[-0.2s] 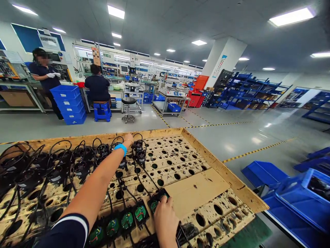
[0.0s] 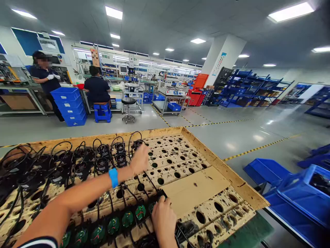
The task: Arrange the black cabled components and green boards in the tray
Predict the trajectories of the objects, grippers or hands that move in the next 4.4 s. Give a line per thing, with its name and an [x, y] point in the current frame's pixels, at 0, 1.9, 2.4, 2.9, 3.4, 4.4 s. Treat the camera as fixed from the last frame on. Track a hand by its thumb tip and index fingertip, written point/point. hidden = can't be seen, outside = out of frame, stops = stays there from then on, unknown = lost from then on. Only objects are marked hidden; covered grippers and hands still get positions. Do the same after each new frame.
green circuit board in black cabled housing: [155, 205] hidden hidden hidden [162, 197] [155, 207]
right hand: [162, 203]/[161, 203] [138, 134]/[137, 133] [130, 142]/[133, 140] [145, 141]/[144, 140] [173, 209]/[169, 200] [155, 198]/[158, 188]

